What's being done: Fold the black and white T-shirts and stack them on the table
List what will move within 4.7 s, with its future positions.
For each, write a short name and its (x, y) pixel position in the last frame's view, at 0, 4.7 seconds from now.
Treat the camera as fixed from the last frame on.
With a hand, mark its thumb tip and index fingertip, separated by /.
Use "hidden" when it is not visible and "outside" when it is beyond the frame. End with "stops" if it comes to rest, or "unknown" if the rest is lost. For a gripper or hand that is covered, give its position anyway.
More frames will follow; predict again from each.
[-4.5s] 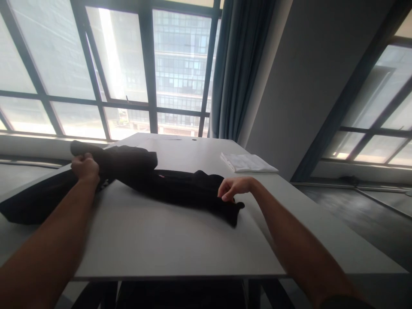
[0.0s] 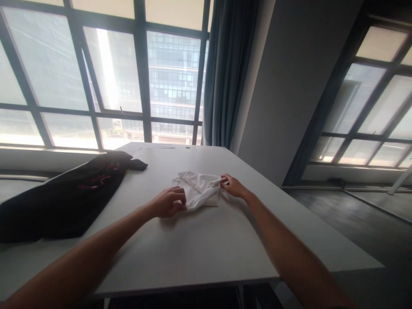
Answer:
white T-shirt: (200, 190) (138, 197)
left hand: (185, 207)/(184, 205) (194, 179)/(196, 178)
right hand: (219, 184)/(219, 178) (212, 196)/(210, 186)

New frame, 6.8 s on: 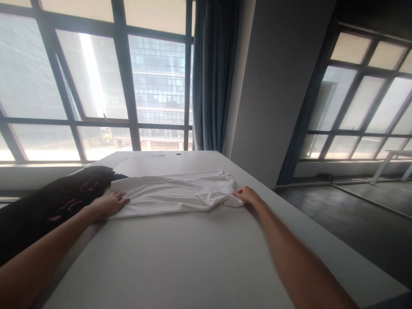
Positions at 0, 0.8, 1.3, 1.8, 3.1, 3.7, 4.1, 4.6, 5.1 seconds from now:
white T-shirt: (175, 194) (178, 199) (180, 203) (182, 202) (177, 204) (178, 201) (177, 200) (179, 197) (179, 196)
left hand: (130, 199)/(125, 195) (118, 209)/(103, 217) (118, 209)/(117, 203) (118, 209)/(118, 200) (114, 214)/(116, 200) (128, 198)/(126, 186) (129, 187)/(128, 186) (127, 180)/(127, 180) (126, 182)/(127, 182)
right hand: (233, 193)/(238, 196) (255, 191)/(256, 187) (248, 194)/(250, 189) unknown

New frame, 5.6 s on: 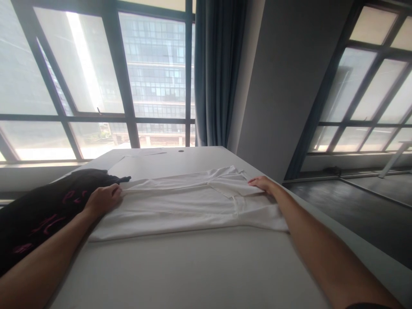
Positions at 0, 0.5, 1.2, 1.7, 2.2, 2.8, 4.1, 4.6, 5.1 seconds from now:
white T-shirt: (187, 203) (185, 206) (184, 207) (178, 211) (179, 207) (182, 204) (194, 199) (184, 193) (187, 191)
left hand: (120, 189)/(120, 192) (126, 185)/(119, 188) (126, 180)/(122, 182) unknown
right hand: (247, 184)/(248, 184) (247, 182)/(251, 182) (245, 177)/(250, 183) (229, 173)/(232, 171) (225, 169)/(229, 166) (210, 180)/(213, 175) (265, 200)/(267, 196) (240, 164)/(244, 158) (254, 191)/(259, 189)

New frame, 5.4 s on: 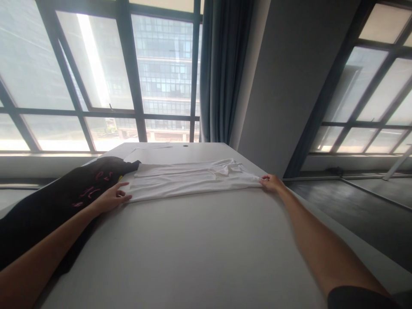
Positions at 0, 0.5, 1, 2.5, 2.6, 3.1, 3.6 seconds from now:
white T-shirt: (192, 180) (192, 180) (191, 193) (184, 195) (186, 195) (174, 192) (174, 194)
left hand: (133, 197)/(131, 186) (133, 191)/(133, 191) (122, 206)/(121, 199) unknown
right hand: (259, 182)/(262, 180) (258, 182)/(258, 179) (269, 197)/(272, 192) (238, 175)/(239, 172) (237, 174)/(238, 171) (241, 174)/(243, 170) (239, 177)/(242, 178)

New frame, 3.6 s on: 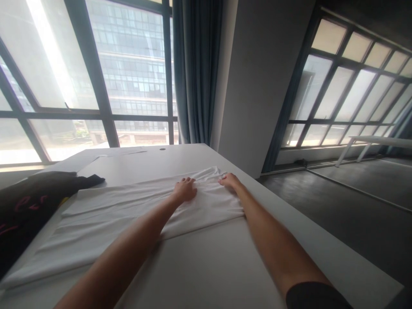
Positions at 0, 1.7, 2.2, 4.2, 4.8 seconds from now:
white T-shirt: (142, 212) (152, 219) (151, 220) (161, 210) (157, 215)
left hand: (195, 189)/(194, 181) (94, 191)/(91, 194) (92, 190)/(88, 193) (53, 253)/(56, 240) (65, 265)/(70, 264)
right hand: (218, 182)/(222, 183) (212, 166)/(215, 163) (213, 168)/(214, 166) (233, 198)/(243, 198) (240, 188)/(248, 181)

